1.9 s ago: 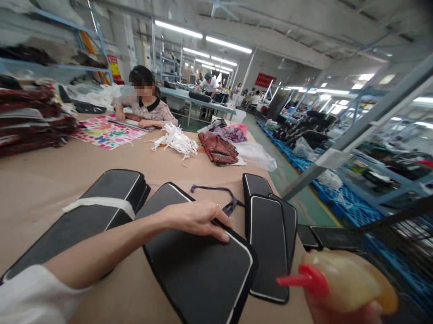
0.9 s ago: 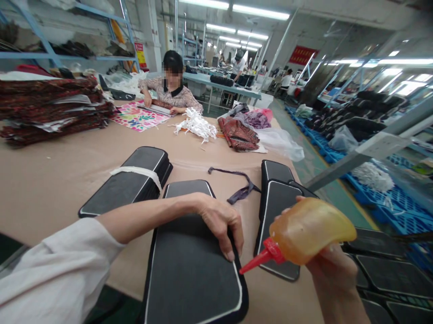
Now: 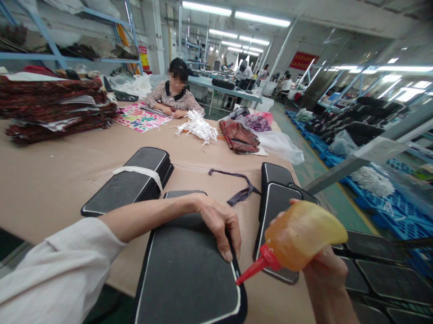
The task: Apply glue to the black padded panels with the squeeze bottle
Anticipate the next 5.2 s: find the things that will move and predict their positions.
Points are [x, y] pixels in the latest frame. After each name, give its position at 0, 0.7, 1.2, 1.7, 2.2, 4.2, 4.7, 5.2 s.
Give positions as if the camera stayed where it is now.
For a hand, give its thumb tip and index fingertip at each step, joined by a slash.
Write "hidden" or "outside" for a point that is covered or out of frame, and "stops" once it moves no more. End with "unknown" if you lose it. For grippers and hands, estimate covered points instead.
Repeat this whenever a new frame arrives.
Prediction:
glue squeeze bottle with red nozzle: [301, 236] [313, 238] [325, 251] [322, 249] [315, 249] hidden hidden [317, 249]
black padded panel with white trim: [189, 267] [191, 255] [194, 245] [193, 243] [192, 242] [199, 222] [202, 225] [201, 230]
left hand: [228, 263]/[237, 272] [226, 241]/[234, 244] [225, 222]/[230, 223] [223, 217]/[227, 218] [221, 215]/[223, 218] [224, 195]/[223, 200] [223, 189]/[222, 194] [217, 188]/[213, 194]
right hand: [317, 247]/[296, 204] [325, 248]/[316, 219] [331, 261]/[338, 244] [325, 258]/[336, 244] [317, 259]/[334, 244] unknown

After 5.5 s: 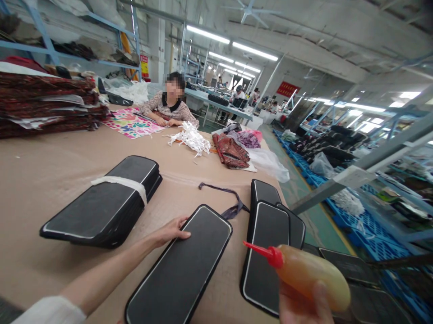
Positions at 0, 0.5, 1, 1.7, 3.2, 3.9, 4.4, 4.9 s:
glue squeeze bottle with red nozzle: [309, 276] [306, 251] [302, 248] [302, 252] [298, 260] hidden hidden [296, 272]
black padded panel with white trim: [181, 269] [181, 256] [188, 251] [187, 250] [181, 255] [181, 260] [185, 259] [189, 260]
left hand: [193, 239]/[199, 226] [174, 228]/[185, 210] [175, 232]/[191, 213] [173, 231]/[192, 213] [181, 224]/[195, 210] [186, 220]/[197, 209] [189, 217]/[199, 208] [192, 215]/[201, 207]
right hand: [320, 279]/[314, 264] [311, 250]/[318, 241] [310, 248]/[314, 238] [307, 253]/[319, 244] [299, 267]/[315, 254] unknown

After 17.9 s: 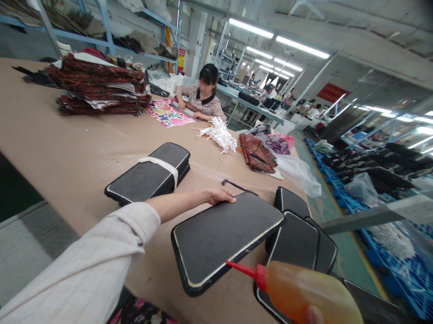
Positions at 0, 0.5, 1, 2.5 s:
glue squeeze bottle with red nozzle: hidden hidden [353, 305] [241, 263]
black padded panel with white trim: [225, 237] [225, 232] [222, 231] [215, 235]
left hand: [240, 204]/[236, 206] [239, 199]/[235, 200] [238, 196]/[235, 195] [219, 210]/[227, 207]

